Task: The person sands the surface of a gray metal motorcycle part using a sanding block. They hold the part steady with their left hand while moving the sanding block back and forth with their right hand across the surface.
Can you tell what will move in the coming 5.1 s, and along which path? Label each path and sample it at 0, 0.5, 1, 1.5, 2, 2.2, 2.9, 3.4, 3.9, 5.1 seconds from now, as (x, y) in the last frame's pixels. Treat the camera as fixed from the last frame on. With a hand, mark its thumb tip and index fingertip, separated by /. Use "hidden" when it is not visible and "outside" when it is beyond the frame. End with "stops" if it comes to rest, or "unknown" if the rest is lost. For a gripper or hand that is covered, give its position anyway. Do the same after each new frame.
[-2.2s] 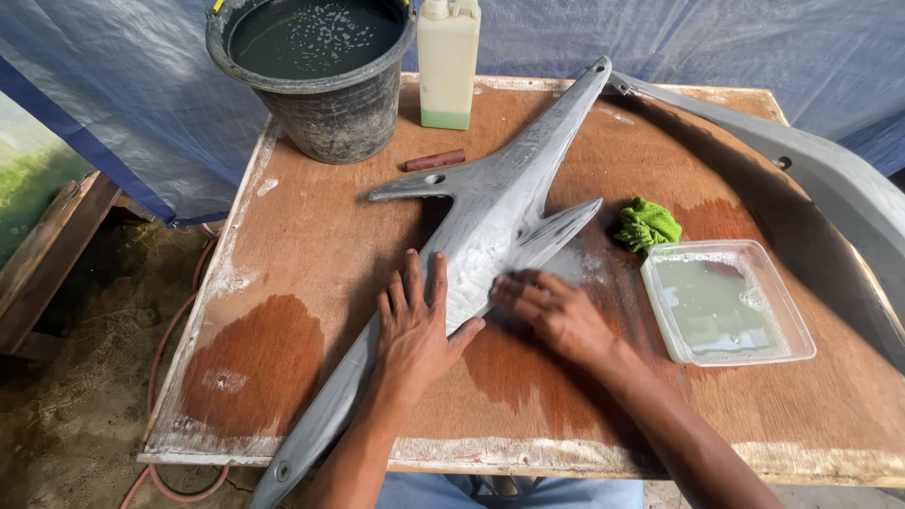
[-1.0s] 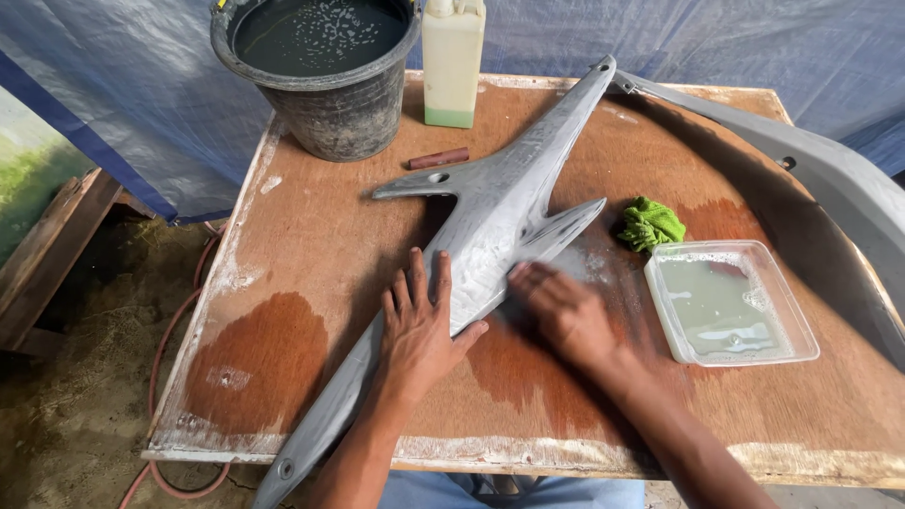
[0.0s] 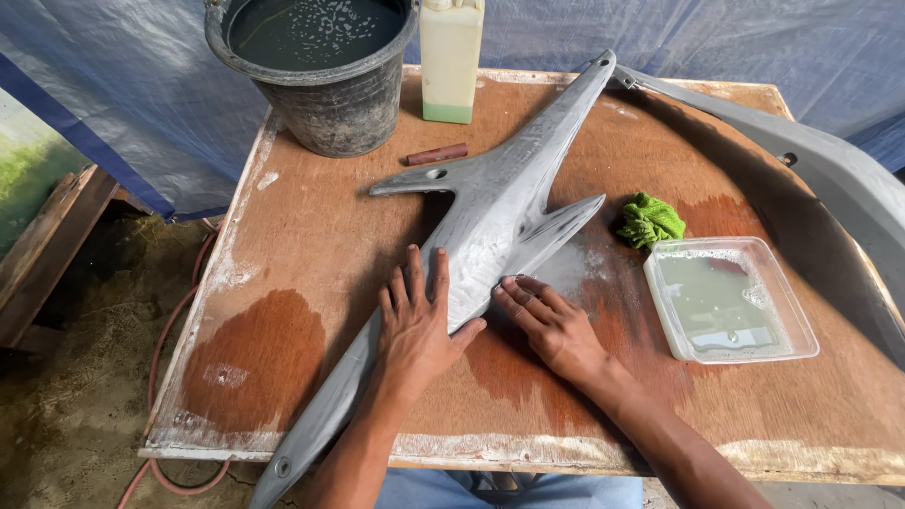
small folded gray sandpaper: (499, 288) (495, 294) (503, 285) (513, 274) (523, 262) (536, 250) hidden hidden (539, 241) (520, 270)
right hand: (524, 306)/(496, 288) (517, 306)/(490, 288) (518, 305)/(499, 286) (530, 294)/(507, 278) (534, 285)/(516, 265) (550, 276)/(527, 254) (527, 291)/(508, 276) (527, 282)/(514, 262) (556, 270)/(532, 249) (540, 295)/(514, 279)

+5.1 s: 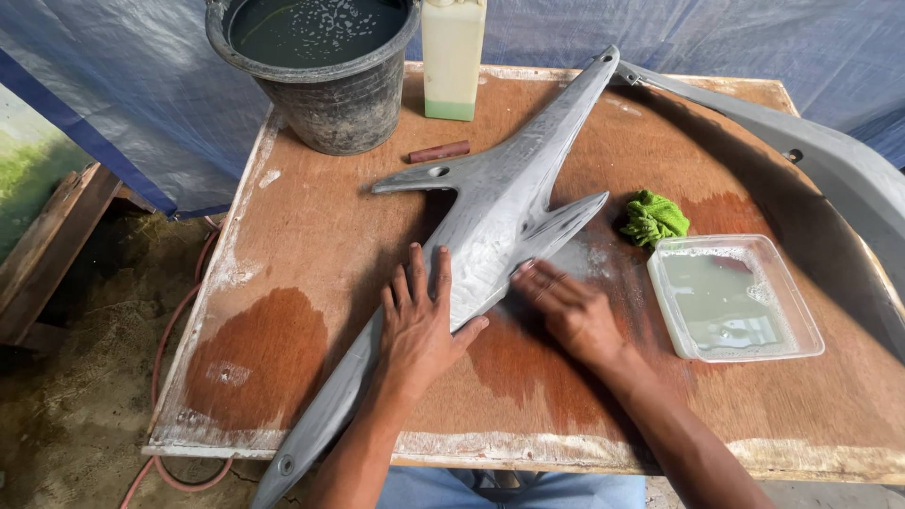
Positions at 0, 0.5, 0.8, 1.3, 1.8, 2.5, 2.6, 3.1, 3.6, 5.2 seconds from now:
small folded gray sandpaper: (522, 267) (508, 280) (499, 288) (496, 289) hidden hidden hidden (496, 283) (495, 286) (551, 238)
right hand: (541, 292)/(515, 276) (540, 284)/(521, 263) (524, 301)/(498, 286) (519, 301)/(491, 287) (531, 287)/(497, 272) (538, 269)/(512, 259) (512, 294)/(493, 285) (515, 302)/(493, 285) (514, 301)/(492, 286) (566, 260)/(544, 241)

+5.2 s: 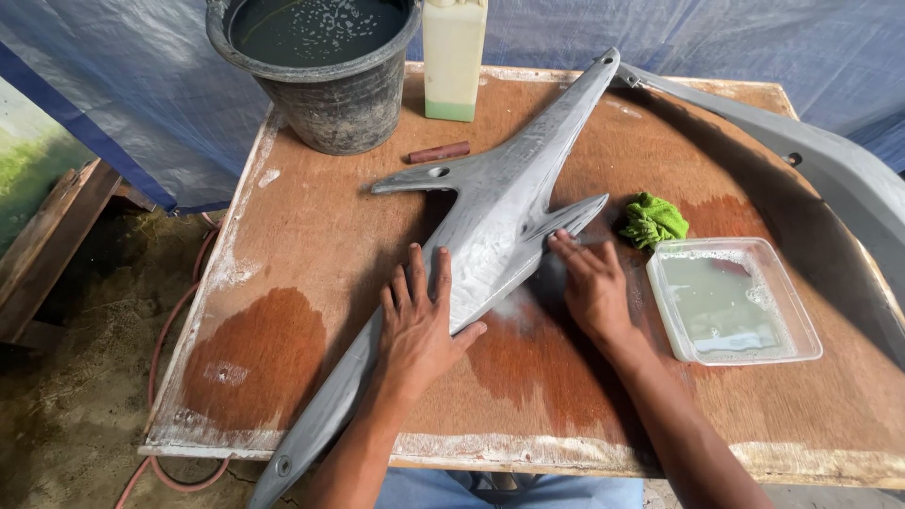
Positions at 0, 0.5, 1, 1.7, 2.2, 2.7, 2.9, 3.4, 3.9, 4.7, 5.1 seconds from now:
small folded gray sandpaper: (552, 239) (547, 240) (554, 236) (499, 285) (506, 276) (504, 280) (532, 234) (535, 238) hidden hidden hidden
right hand: (566, 262)/(545, 242) (553, 266)/(532, 249) (566, 261)/(544, 244) (521, 301)/(499, 293) (527, 291)/(504, 280) (528, 300)/(499, 282) (557, 258)/(524, 238) (553, 265)/(521, 251) (557, 271)/(532, 255) (573, 268)/(545, 248) (541, 290)/(518, 271)

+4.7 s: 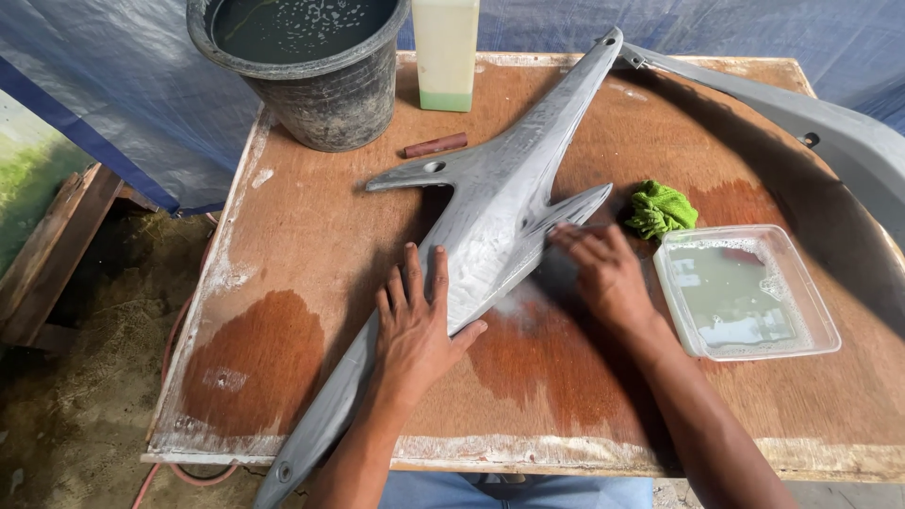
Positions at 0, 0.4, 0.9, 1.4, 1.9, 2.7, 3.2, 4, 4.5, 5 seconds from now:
right hand: (570, 262)/(541, 243) (538, 287)/(513, 267) (535, 286)/(507, 270) (539, 289)/(512, 268) (537, 284)/(508, 270) (517, 302)/(493, 290) (514, 302)/(491, 290) (547, 272)/(526, 248) (535, 289)/(507, 266) (513, 298)/(490, 283)

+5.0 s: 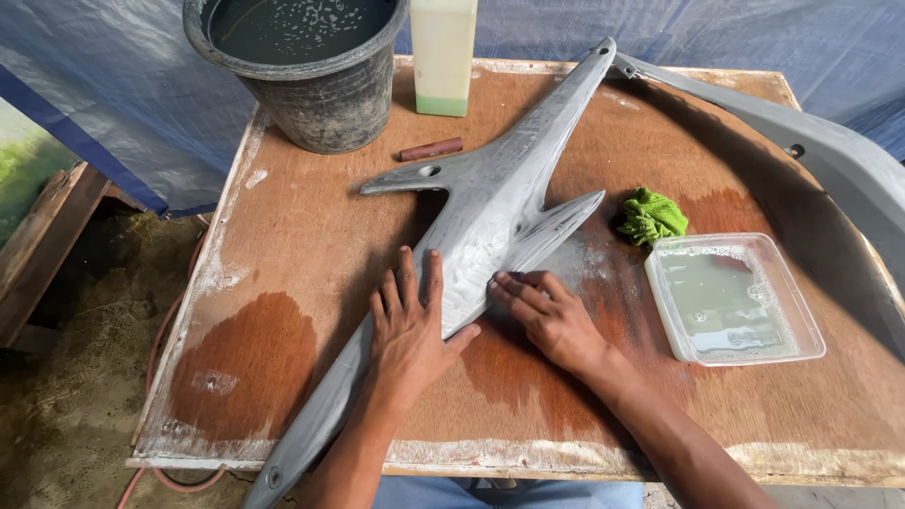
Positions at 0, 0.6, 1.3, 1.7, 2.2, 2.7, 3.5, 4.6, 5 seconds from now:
small folded gray sandpaper: (495, 283) (542, 269) (595, 253) (582, 245) (533, 240) (495, 274) (539, 227) (537, 233) (512, 258)
right hand: (512, 300)/(489, 285) (538, 271)/(511, 259) (577, 247)/(579, 239) (570, 246)/(584, 252) (545, 259)/(540, 248) (517, 298)/(501, 287) (539, 262)/(529, 233) (540, 265)/(526, 236) (527, 287)/(505, 261)

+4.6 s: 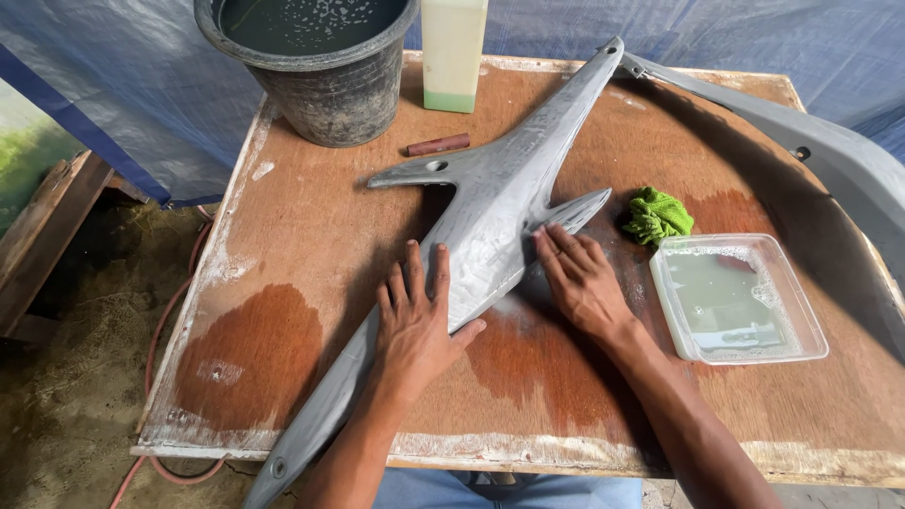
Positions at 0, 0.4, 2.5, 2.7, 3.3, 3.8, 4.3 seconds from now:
small folded gray sandpaper: (542, 230) (516, 255) hidden hidden (481, 277) hidden hidden
right hand: (544, 263)/(530, 233) (531, 285)/(509, 258) (525, 297)/(501, 274) (548, 269)/(527, 242) (536, 261)/(498, 253) (518, 293)/(492, 271) (538, 269)/(518, 246)

